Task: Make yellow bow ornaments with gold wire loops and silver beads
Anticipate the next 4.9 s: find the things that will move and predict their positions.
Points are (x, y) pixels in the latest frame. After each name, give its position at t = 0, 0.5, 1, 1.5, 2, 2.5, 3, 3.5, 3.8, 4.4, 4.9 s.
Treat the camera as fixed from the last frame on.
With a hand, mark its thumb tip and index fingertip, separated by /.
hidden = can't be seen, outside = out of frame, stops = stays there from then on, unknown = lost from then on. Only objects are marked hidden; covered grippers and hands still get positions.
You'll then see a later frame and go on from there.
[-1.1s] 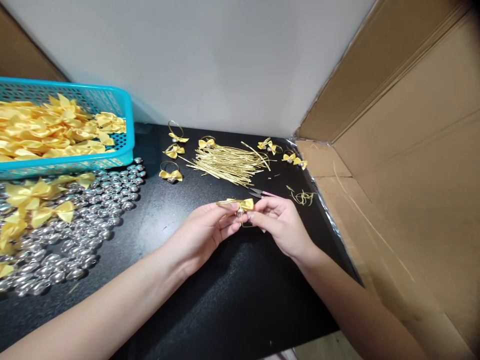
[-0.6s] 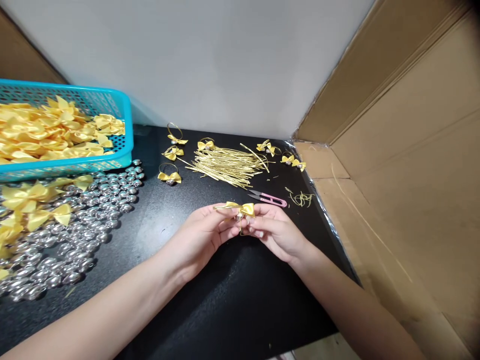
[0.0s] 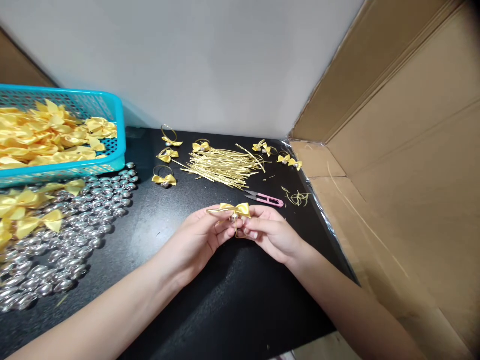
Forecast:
yellow bow with gold wire loop and silver bead: (235, 211) (234, 210) (235, 225) (227, 213) (230, 213) (231, 213) (230, 213) (231, 214) (231, 215) stops
left hand: (233, 213)/(234, 212) (232, 214)/(234, 210) (243, 225)/(233, 228) (231, 217)/(226, 213) (229, 218)/(227, 213) (230, 219)/(229, 214) (226, 220)/(229, 213) (227, 221)/(231, 215) (230, 221)/(231, 216) (229, 223)/(231, 216) (231, 225)/(233, 219)

